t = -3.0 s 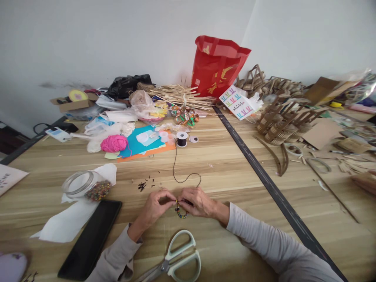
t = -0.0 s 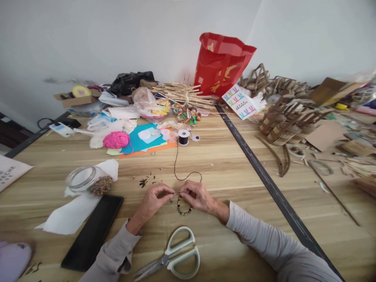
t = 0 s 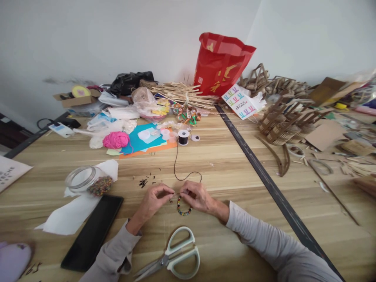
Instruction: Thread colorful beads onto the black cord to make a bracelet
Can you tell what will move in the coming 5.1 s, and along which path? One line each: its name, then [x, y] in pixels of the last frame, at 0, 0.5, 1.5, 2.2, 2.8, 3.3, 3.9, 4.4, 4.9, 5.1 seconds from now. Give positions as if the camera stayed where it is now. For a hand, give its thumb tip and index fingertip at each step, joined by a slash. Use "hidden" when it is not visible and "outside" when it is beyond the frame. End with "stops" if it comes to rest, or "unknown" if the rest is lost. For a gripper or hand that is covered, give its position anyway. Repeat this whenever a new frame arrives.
right hand: [181, 194]/[182, 196] [180, 197]/[181, 198] [180, 198]/[181, 200] [180, 198]/[181, 200] [181, 198]/[181, 200] [180, 198]/[181, 200] [186, 183]/[187, 185] [189, 177]/[190, 180] [181, 193]/[183, 195] [181, 197]/[182, 198]

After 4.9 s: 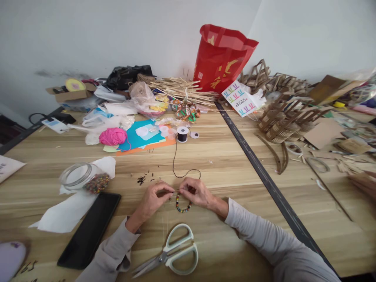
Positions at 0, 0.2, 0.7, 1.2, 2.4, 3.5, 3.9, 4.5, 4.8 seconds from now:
black cord strung with colorful beads: [182, 210] [182, 210] [182, 209] [182, 209] [182, 209] [182, 210] [183, 209] [185, 202] [180, 194]
left hand: [172, 194]/[174, 193] [172, 194]/[174, 193] [173, 194]/[175, 195] [174, 195]/[175, 195] [177, 196]/[174, 198] [188, 184]/[188, 185] [187, 186]/[187, 191] [185, 181]/[183, 187] [184, 181]/[182, 185]
right hand: [180, 191]/[182, 192] [180, 194]/[180, 196] [179, 195]/[180, 197] [179, 195]/[180, 197] [177, 202]/[179, 196] [194, 182]/[196, 183] [195, 181]/[198, 182] [188, 186]/[191, 186] [187, 184]/[188, 183]

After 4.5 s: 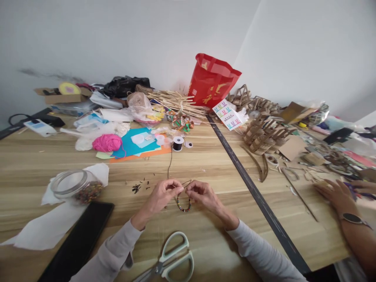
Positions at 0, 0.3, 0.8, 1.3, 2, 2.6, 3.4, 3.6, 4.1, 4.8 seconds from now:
black cord strung with colorful beads: [183, 208] [180, 200] [183, 202] [180, 199] [177, 200] [177, 200] [178, 193] [177, 192] [176, 197] [178, 197]
left hand: [183, 188]/[181, 193] [184, 187]/[182, 191] [183, 187]/[181, 192] [181, 187]/[180, 192] [180, 187]/[179, 191] [182, 190]/[179, 193] [176, 186]/[173, 191] [175, 184]/[172, 189] [181, 190]/[176, 195] [182, 189]/[178, 195]
right hand: [186, 192]/[188, 193] [186, 190]/[186, 190] [185, 190]/[186, 189] [184, 189]/[180, 180] [182, 187]/[182, 190] [185, 183]/[186, 184] [188, 178]/[189, 177] [188, 179]/[187, 180] [182, 191]/[176, 190] [186, 185]/[184, 187]

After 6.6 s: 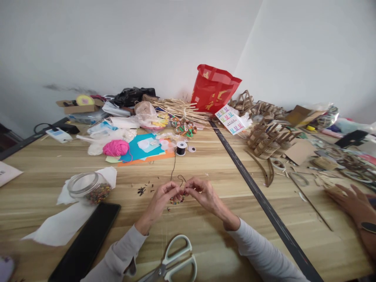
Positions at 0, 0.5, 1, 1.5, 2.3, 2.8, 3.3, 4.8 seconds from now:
black cord strung with colorful beads: [178, 200] [179, 203] [180, 203] [181, 202] [180, 197] [181, 202] [183, 204] [183, 211]
left hand: [182, 187]/[181, 193] [187, 193]/[183, 197] [188, 192]/[186, 196] [189, 195]/[185, 198] [182, 188]/[180, 193] [178, 185]/[176, 189] [179, 189]/[176, 192] [184, 195]/[179, 198]
right hand: [185, 189]/[185, 191] [187, 193]/[183, 197] [188, 190]/[187, 194] [188, 192]/[187, 195] [184, 199]/[182, 193] [185, 197]/[186, 196] [184, 199]/[183, 196] [184, 194]/[181, 194]

